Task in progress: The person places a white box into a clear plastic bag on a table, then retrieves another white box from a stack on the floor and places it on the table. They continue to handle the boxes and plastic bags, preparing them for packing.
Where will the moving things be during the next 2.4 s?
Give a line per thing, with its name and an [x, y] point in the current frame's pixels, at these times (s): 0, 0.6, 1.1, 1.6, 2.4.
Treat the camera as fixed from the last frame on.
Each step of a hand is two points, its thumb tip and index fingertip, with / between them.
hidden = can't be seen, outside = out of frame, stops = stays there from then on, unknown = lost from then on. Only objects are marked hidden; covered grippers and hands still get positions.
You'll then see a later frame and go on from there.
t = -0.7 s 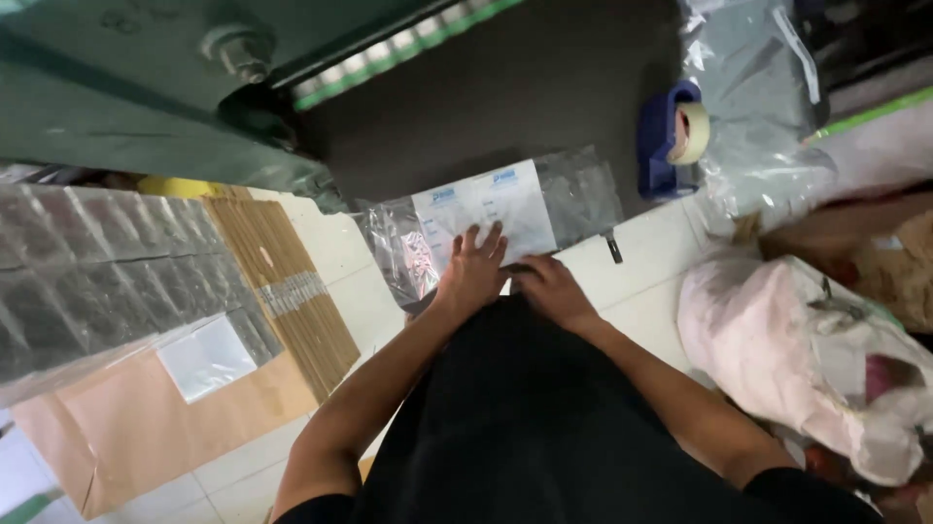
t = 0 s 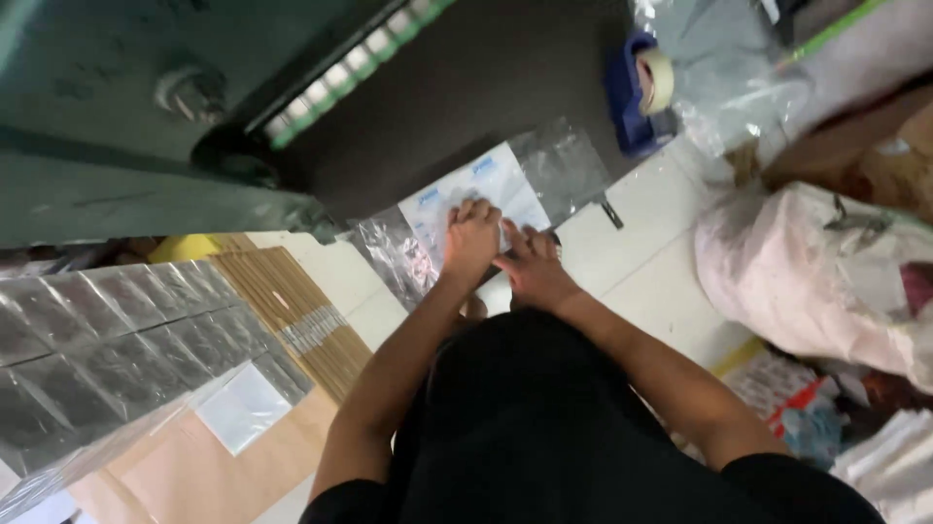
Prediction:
strip of clear tape: hidden hidden [670, 128] [667, 133] [526, 201]
left hand: [492, 226]/[496, 218] [490, 258]/[495, 231] [503, 263]/[501, 234] stops
right hand: [513, 274]/[494, 257] [554, 204]/[547, 182] [671, 129]/[679, 121] [666, 131]/[669, 133] [518, 222]/[524, 179]

